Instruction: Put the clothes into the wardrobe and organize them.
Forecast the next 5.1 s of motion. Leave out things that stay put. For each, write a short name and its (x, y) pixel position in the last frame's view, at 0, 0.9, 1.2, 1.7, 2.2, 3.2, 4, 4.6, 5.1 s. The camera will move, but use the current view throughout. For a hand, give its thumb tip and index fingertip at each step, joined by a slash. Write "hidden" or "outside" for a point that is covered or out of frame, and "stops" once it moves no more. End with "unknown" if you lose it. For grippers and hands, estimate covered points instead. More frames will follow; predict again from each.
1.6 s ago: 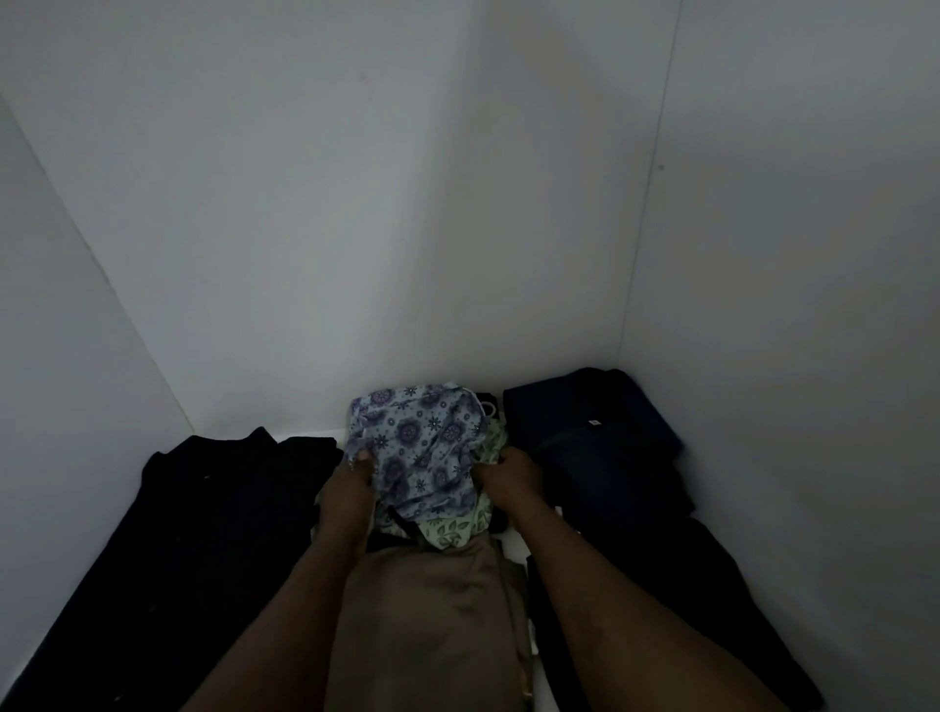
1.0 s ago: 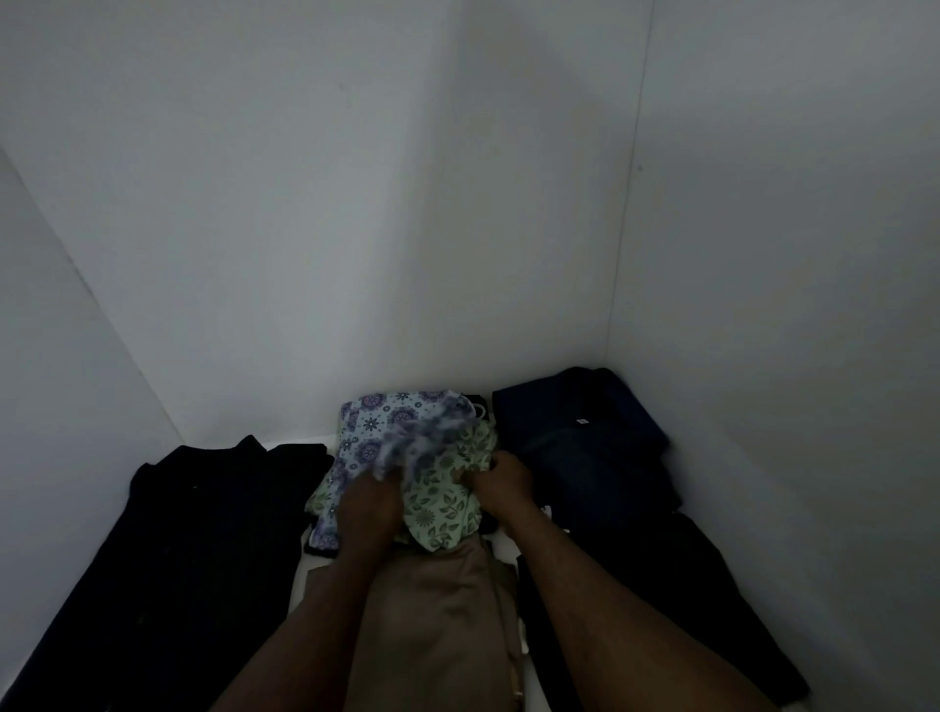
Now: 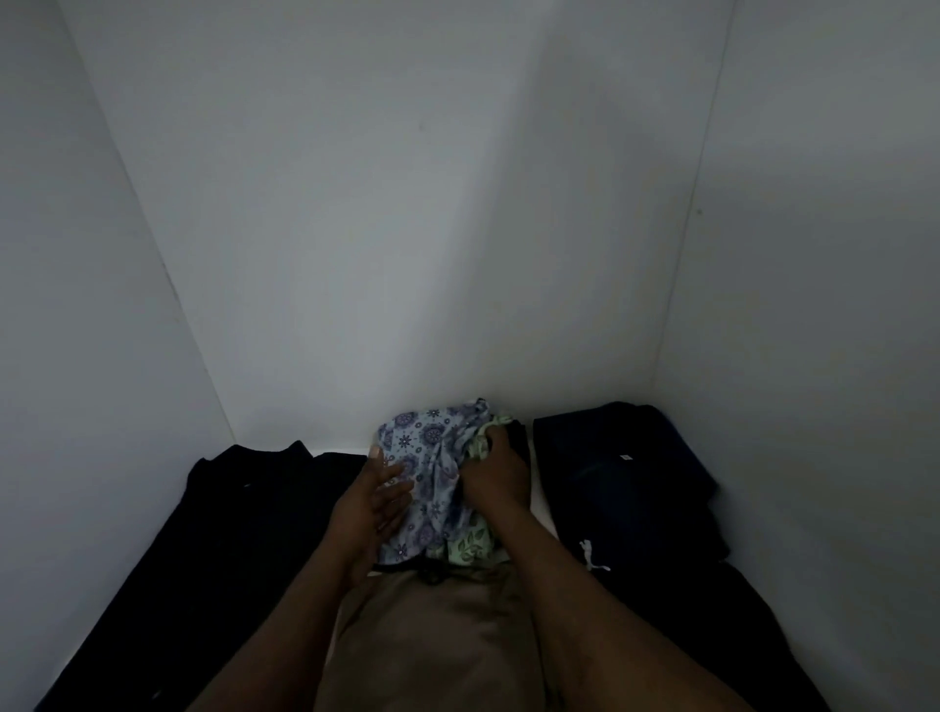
purple floral garment: (426, 462) (408, 449) (408, 450) (405, 453) (401, 463) (406, 472) (375, 440) (364, 441) (408, 531)
green leaf-print garment: (470, 521) (454, 470) (465, 491) (457, 485) (443, 487) (442, 447) (427, 488) (414, 488) (433, 482)
navy trousers: (515, 440) (515, 440) (515, 440) (515, 440) (515, 440) (515, 440) (515, 440) (474, 451) (486, 467)
left hand: (379, 451)/(407, 467) (427, 474)/(409, 447) (433, 475)/(443, 487) (433, 482)/(421, 504) (409, 474)/(417, 482) (405, 464)/(386, 440) (400, 448)/(387, 456) (390, 457)/(369, 459) (429, 458)/(392, 423)
right hand: (469, 459)/(478, 439) (445, 477)/(457, 444) (468, 468)/(468, 447) (477, 488)/(473, 465) (463, 474)/(466, 458) (442, 473)/(440, 435) (497, 500)/(514, 482) (440, 468)/(464, 473) (474, 477)/(481, 470)

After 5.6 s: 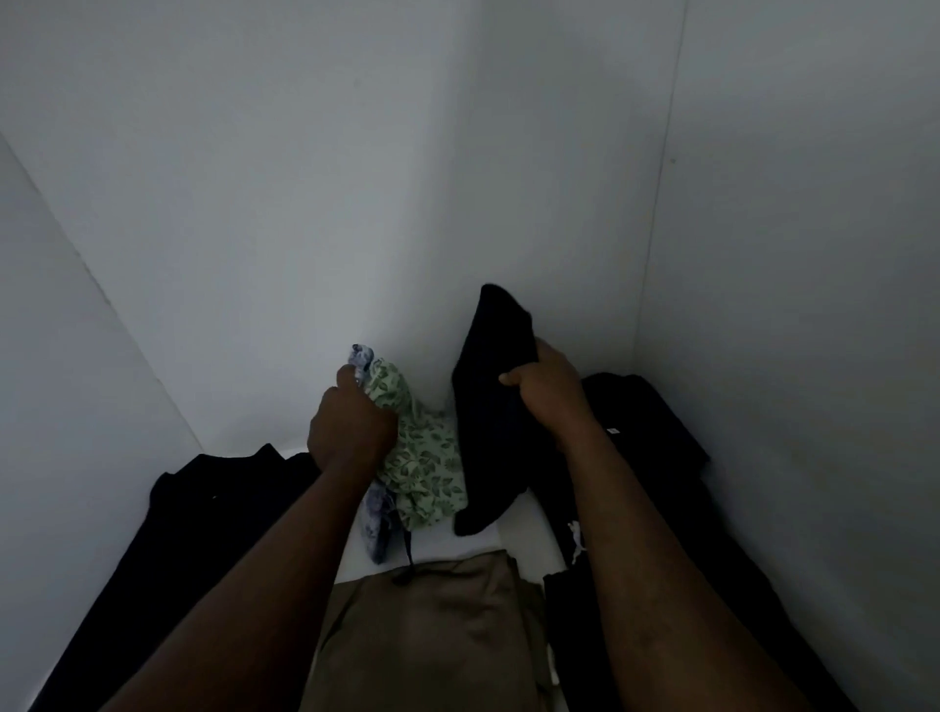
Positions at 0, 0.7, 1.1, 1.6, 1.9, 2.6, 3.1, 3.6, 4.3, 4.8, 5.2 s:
purple floral garment: (376, 514) (440, 512) (440, 512) hidden hidden hidden hidden hidden hidden hidden hidden
green leaf-print garment: (419, 455) (486, 548) (486, 548) (486, 548) (486, 548) (486, 548) (486, 548) (486, 548) (486, 548) hidden hidden
navy trousers: (493, 408) (478, 318) (416, 396) (410, 501) (422, 495) (444, 495) stops
black collared shirt: (176, 558) (176, 558) (176, 558) (176, 558) (176, 558) (176, 558) (176, 558) (176, 558) (170, 611) (163, 604) (160, 590)
left hand: (385, 400)/(359, 381) (479, 474)/(459, 456) (371, 418)/(395, 429) (376, 486)/(394, 490) (376, 511)/(383, 502) (379, 523)/(381, 504) (356, 517)/(370, 522) (358, 513)/(373, 522) (294, 619)/(274, 606) (225, 639)/(246, 609) (210, 595)/(201, 550)
right hand: (500, 380)/(513, 337) (509, 297)/(517, 263) (474, 404)/(465, 391) (456, 472)/(473, 422) (402, 509)/(414, 471) (369, 487)/(368, 450) (364, 463)/(390, 421) (384, 520)/(405, 474) (383, 521)/(406, 474) (386, 523)/(408, 475) (284, 622)/(285, 561)

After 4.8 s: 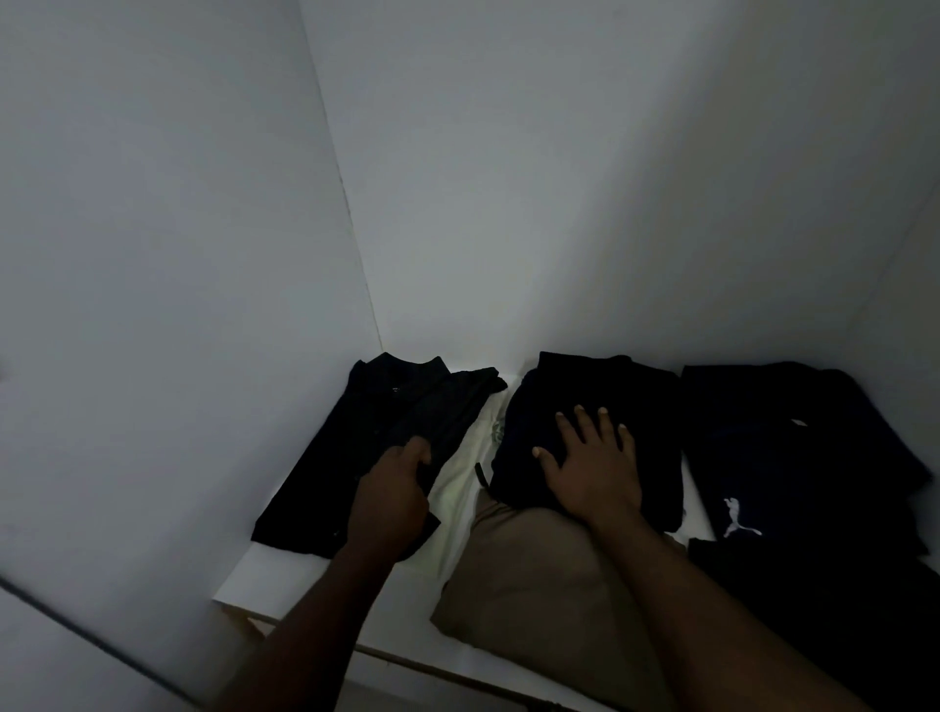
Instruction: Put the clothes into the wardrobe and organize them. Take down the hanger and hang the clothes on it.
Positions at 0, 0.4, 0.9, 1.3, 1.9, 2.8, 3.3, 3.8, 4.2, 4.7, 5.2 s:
black collared shirt: (370, 452) (369, 441) (360, 431) (361, 431) (384, 452) (361, 455) stops
left hand: (406, 494)/(423, 477) (401, 457)/(395, 422) (313, 452)/(305, 406) (316, 446)/(308, 403) (441, 509)/(455, 455) (443, 522)/(461, 503) (419, 431)/(410, 408) (461, 413)/(455, 390) (464, 416)/(453, 388) (571, 459)/(578, 426) (749, 255)/(742, 248)
right hand: (542, 446)/(564, 412) (448, 498)/(451, 452) (441, 497)/(452, 464) (441, 497)/(453, 465) (443, 498)/(454, 481) (457, 464)/(459, 439) (447, 487)/(448, 473) (451, 483)/(450, 467) (518, 441)/(531, 408) (570, 473)/(589, 434) (707, 280)/(730, 279)

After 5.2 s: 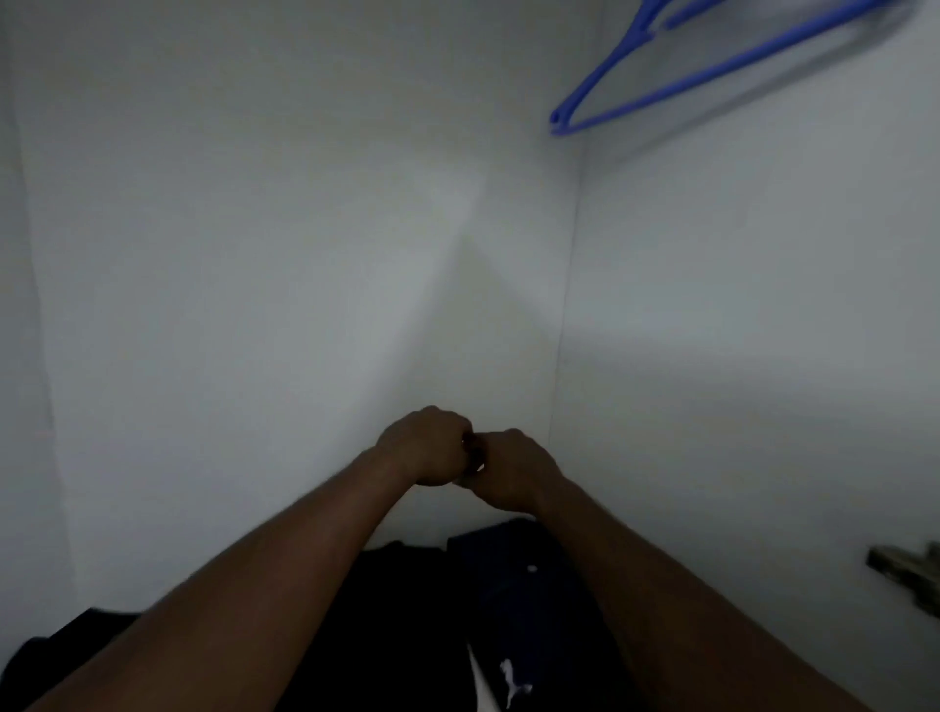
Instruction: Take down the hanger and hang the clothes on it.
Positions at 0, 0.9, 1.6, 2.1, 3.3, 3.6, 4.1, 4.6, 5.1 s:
blue plastic hanger: (676, 37) (712, 1) (639, 5) outside (458, 460) (438, 574) (458, 658) outside outside
blue plastic hanger: (681, 38) outside (658, 18) outside (462, 466) (442, 582) (461, 664) outside outside
left hand: (473, 454)/(468, 447) (740, 97)/(762, 15) (682, 118)/(714, 84) (720, 94)/(767, 20) (398, 532)/(391, 530) (363, 645)/(361, 652) outside outside outside
right hand: (452, 475)/(465, 470) (822, 8)/outside (732, 79)/(773, 55) outside (568, 489)/(573, 493) (549, 585)/(562, 598) (597, 685)/(600, 686) outside (557, 710)/(546, 692)

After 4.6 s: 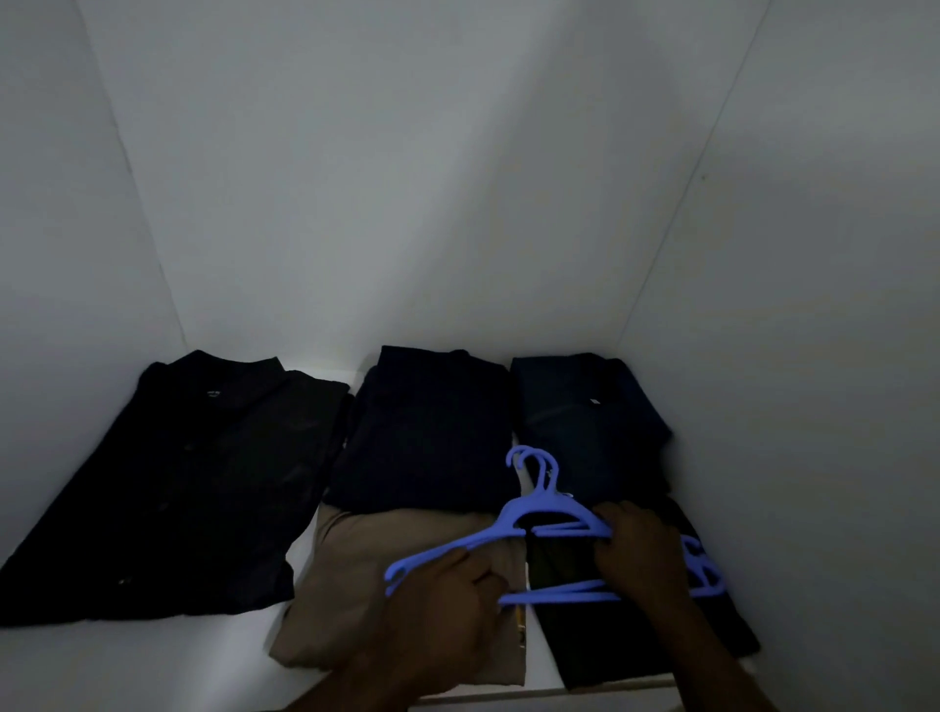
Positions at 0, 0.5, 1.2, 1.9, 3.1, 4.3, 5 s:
navy trousers: (426, 433) (426, 433) (426, 433) (426, 433) (426, 433) (413, 403) (412, 519)
blue plastic hanger: (543, 526) (526, 508) (534, 403) (566, 399) (568, 423) stops
left hand: (496, 616)/(503, 613) (437, 533)/(442, 529) (424, 513)/(415, 471) (412, 494)/(410, 484) (411, 504)/(398, 448) (371, 405)/(384, 374) (355, 456)/(372, 476)
right hand: (608, 547)/(601, 544) (596, 519)/(589, 504) (579, 423)/(580, 443) (578, 423)/(593, 392) (428, 388)/(426, 367) (444, 431)/(435, 396) (476, 465)/(491, 471)

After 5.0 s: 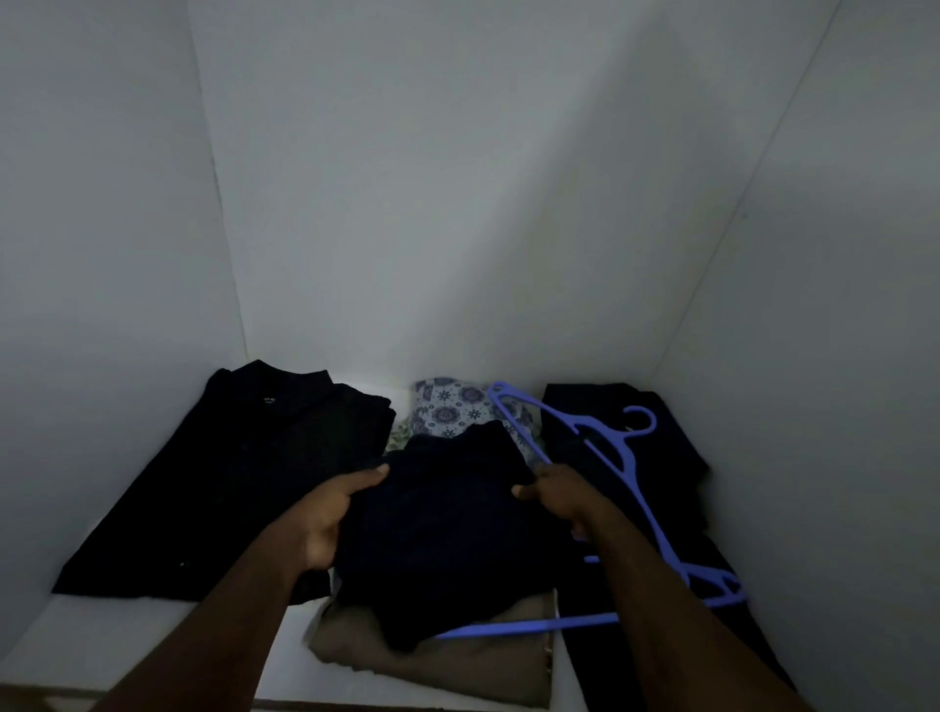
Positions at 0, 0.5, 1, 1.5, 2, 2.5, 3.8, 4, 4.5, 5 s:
navy trousers: (445, 531) (431, 528) (437, 522) (461, 532) (472, 544) (480, 531) (504, 532) (503, 530) (490, 527) (488, 532)
blue plastic hanger: (602, 455) (602, 455) (602, 455) (602, 455) (602, 455) (602, 455) (572, 450) (566, 463) (543, 483) (547, 501)
left hand: (396, 466)/(409, 487) (364, 465)/(352, 457) (440, 405)/(437, 408) (462, 430)/(470, 427) (496, 436)/(511, 430) (542, 451)/(529, 436) (559, 446)/(548, 426) (547, 438)/(548, 417) (522, 409)/(519, 403) (553, 412)/(551, 406)
right hand: (508, 484)/(522, 492) (512, 489)/(519, 470) (468, 444)/(468, 427) (482, 478)/(489, 437) (507, 441)/(485, 444) (554, 495)/(529, 470) (600, 493)/(615, 524) (608, 507)/(604, 520) (571, 526)/(582, 559) (528, 535)/(551, 500)

